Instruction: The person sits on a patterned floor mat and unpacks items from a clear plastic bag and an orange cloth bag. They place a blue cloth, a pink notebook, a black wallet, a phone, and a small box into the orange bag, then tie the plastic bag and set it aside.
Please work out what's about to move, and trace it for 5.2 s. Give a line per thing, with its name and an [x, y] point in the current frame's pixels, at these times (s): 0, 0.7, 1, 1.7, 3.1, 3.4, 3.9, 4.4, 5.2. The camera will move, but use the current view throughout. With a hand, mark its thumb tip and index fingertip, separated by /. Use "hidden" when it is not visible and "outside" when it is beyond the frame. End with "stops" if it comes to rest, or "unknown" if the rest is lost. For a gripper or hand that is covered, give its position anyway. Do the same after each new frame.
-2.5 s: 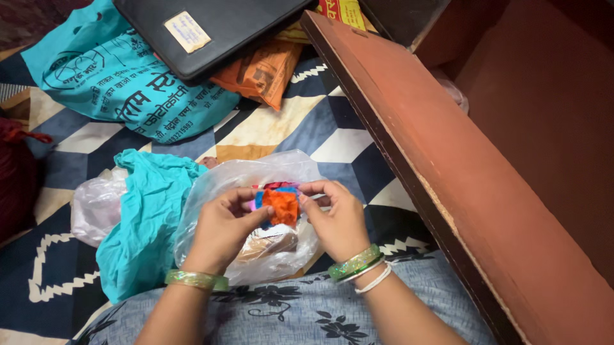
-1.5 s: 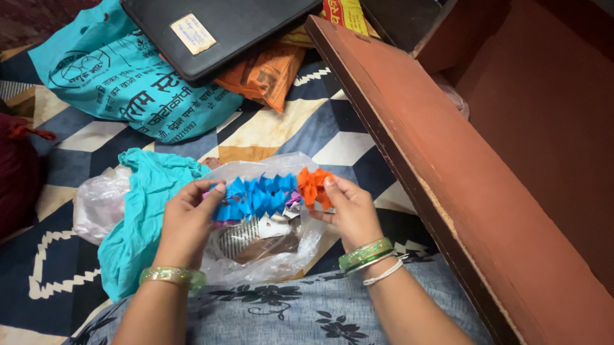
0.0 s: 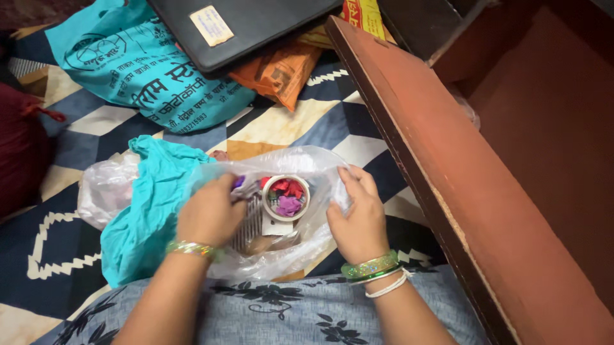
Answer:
blue and orange frilly garland: [238, 183] [232, 229] [232, 229] [232, 229] [232, 229] hidden hidden hidden hidden
large translucent plastic bag: [273, 216] [263, 211] [270, 209] [264, 215] [274, 217] [319, 189] stops
small plastic bag with colorful items: [107, 190] [107, 190] [107, 190] [107, 190] [105, 147] [258, 191] [267, 189] [266, 204] [259, 250]
cream tape roll: [286, 197] [286, 197] [261, 186] [286, 204] [286, 204] hidden hidden hidden hidden
left hand: [245, 203]/[238, 184] [283, 219]/[284, 210] [247, 203]/[250, 190] [216, 176]/[217, 169] [45, 173]/[72, 133] [191, 182]/[214, 153] [233, 198]/[246, 161] [272, 189]/[236, 144] [171, 250]/[167, 242]
right hand: [335, 204]/[341, 167] [327, 210]/[324, 174] [329, 212]/[323, 176] [328, 212]/[325, 175] [323, 201]/[331, 167] [331, 191]/[345, 156] [325, 199]/[325, 174] [300, 220]/[297, 187] [320, 247]/[346, 251]

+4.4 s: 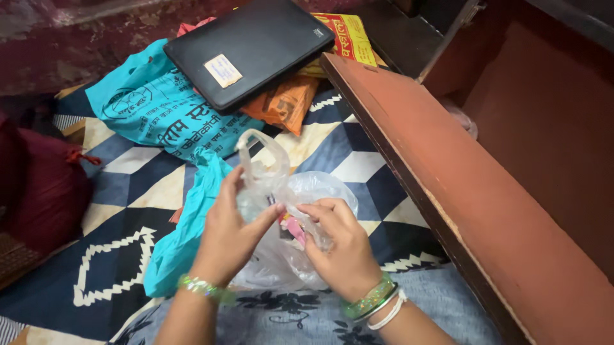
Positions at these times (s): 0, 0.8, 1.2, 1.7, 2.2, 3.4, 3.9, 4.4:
small plastic bag with colorful items: [273, 225] [272, 258] [278, 263] [276, 267] [290, 277] [309, 305] [302, 298] [312, 289]
left hand: [277, 210]/[242, 172] [188, 271]/[184, 264] [212, 321]/[213, 300] [210, 263]/[217, 255] [211, 326]/[205, 325] [326, 292]/[338, 267] [306, 255]/[292, 246] [297, 283]/[302, 274]
right hand: [306, 237]/[300, 206] [325, 260]/[353, 263] [346, 275]/[348, 262] [353, 251]/[331, 242] [364, 268]/[367, 251] [323, 289]/[318, 245] [322, 276]/[330, 271] [334, 252]/[328, 258]

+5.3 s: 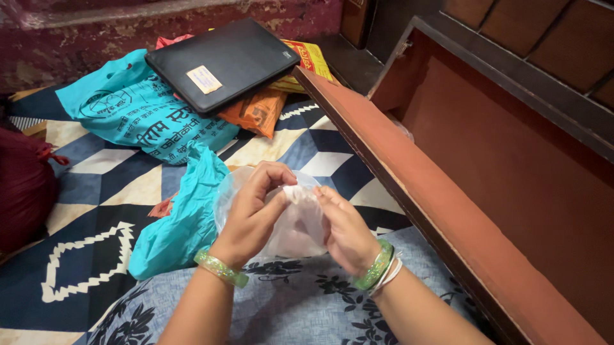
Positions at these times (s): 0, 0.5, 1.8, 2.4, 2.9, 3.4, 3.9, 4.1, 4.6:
large translucent plastic bag: [259, 203] [259, 203] [277, 208] [275, 197] [292, 188] [286, 189] [329, 179] stops
small plastic bag with colorful items: [297, 220] [313, 227] [292, 216] [279, 209] [288, 201] [280, 197] stops
plain turquoise cloth bag: [184, 218] [184, 218] [184, 218] [184, 218] [184, 218] [187, 202] [155, 144] [277, 157] [286, 181]
left hand: [289, 198]/[297, 185] [308, 215]/[313, 206] [294, 243]/[288, 211] [251, 226]/[252, 213] [281, 215]/[259, 190] [194, 223]/[156, 193] [139, 165]/[143, 151] [259, 171]/[254, 152] [278, 169]/[221, 132]
right hand: [321, 198]/[307, 198] [329, 193]/[318, 202] [324, 201]/[321, 199] [324, 193]/[328, 162] [335, 182]/[349, 148] [325, 187]/[334, 154] [295, 211]/[306, 169] [287, 249]/[300, 170] [296, 240]/[284, 199]

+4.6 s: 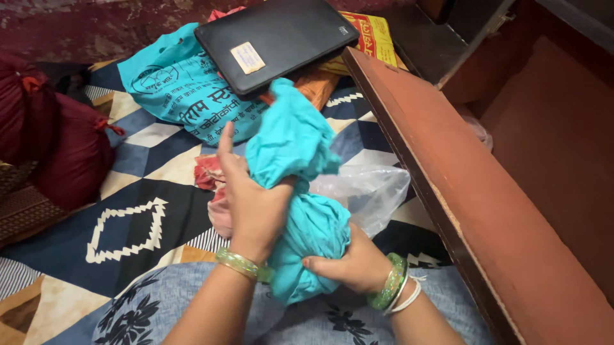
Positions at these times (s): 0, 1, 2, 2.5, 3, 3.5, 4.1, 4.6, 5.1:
large translucent plastic bag: [360, 199] [360, 199] [297, 205] [306, 206] [292, 204] [291, 200] [277, 208] [300, 210] [275, 225]
small plastic bag with colorful items: [296, 210] [296, 210] [296, 210] [296, 210] [296, 210] [296, 210] [296, 210] [296, 210] [237, 226]
plain turquoise cloth bag: [299, 196] [363, 180] [324, 222] [344, 231] [311, 190] [318, 189] [318, 189] [332, 208] [307, 241]
left hand: [296, 177]/[235, 128] [324, 199]/[341, 171] [308, 241]/[302, 198] [332, 243]/[331, 219] [294, 192]/[285, 183] [282, 255]/[249, 237] [255, 212]/[211, 196] [263, 209]/[266, 205] [166, 194]/[162, 182]
right hand: [307, 264]/[303, 210] [349, 202]/[362, 175] [373, 221]/[382, 182] [367, 187]/[363, 185] [340, 202]/[339, 198] [313, 238]/[317, 203] [318, 247]/[340, 255] [352, 234]/[358, 195] [390, 177]/[404, 171]

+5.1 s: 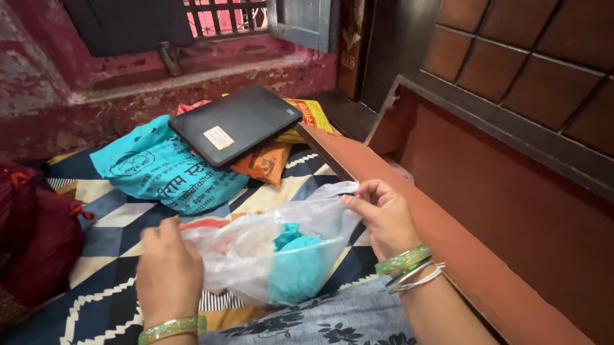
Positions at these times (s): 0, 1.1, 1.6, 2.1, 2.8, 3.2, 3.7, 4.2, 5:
large translucent plastic bag: [273, 247] [286, 241] [289, 251] [313, 250] [291, 256] [304, 286] [312, 285] [278, 252] [291, 291]
small plastic bag with colorful items: [245, 251] [276, 244] [275, 240] hidden hidden hidden hidden hidden hidden
plain turquoise cloth bag: [296, 264] [302, 269] [299, 273] [305, 280] [304, 292] [319, 324] [331, 317] [300, 277] [316, 326]
left hand: [181, 237]/[176, 228] [233, 221]/[219, 179] [217, 213]/[209, 198] [338, 163]/[330, 115] [300, 268]/[259, 152] [336, 312]/[314, 248] [328, 276]/[324, 258] [276, 243]/[274, 224] [319, 259]/[311, 226]
right hand: [349, 197]/[358, 193] [335, 252]/[326, 193] [336, 217]/[329, 175] [337, 235]/[326, 143] [313, 222]/[302, 229] [314, 244]/[306, 246] [325, 239]/[321, 237] [310, 281]/[316, 213] [288, 294]/[276, 245]

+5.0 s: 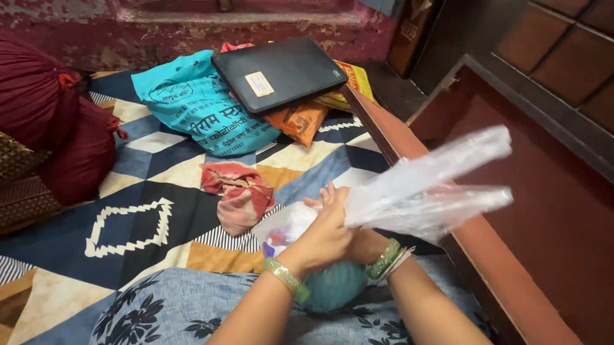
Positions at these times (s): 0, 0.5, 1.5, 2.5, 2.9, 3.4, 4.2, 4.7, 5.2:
large translucent plastic bag: [321, 247] [297, 267] [332, 198] [314, 218] [317, 220] [312, 225] [306, 230] [333, 239] [339, 238]
plain turquoise cloth bag: [334, 285] [304, 300] [348, 217] [347, 229] [330, 238] [339, 253] [344, 249] [348, 247] [350, 246]
left hand: [355, 223]/[352, 191] [318, 203]/[318, 187] [283, 208]/[286, 209] [279, 178]/[275, 175] [324, 211]/[326, 204] [338, 236]/[346, 223] [341, 241]/[361, 223] [329, 223]/[339, 205] [337, 232]/[340, 218]
right hand: [316, 250]/[314, 202] [290, 245]/[280, 235] [356, 173]/[356, 169] [329, 200]/[326, 193] [337, 200]/[337, 199] [346, 221]/[343, 212] [348, 248]/[327, 193] [338, 216]/[326, 195] [340, 228]/[331, 183]

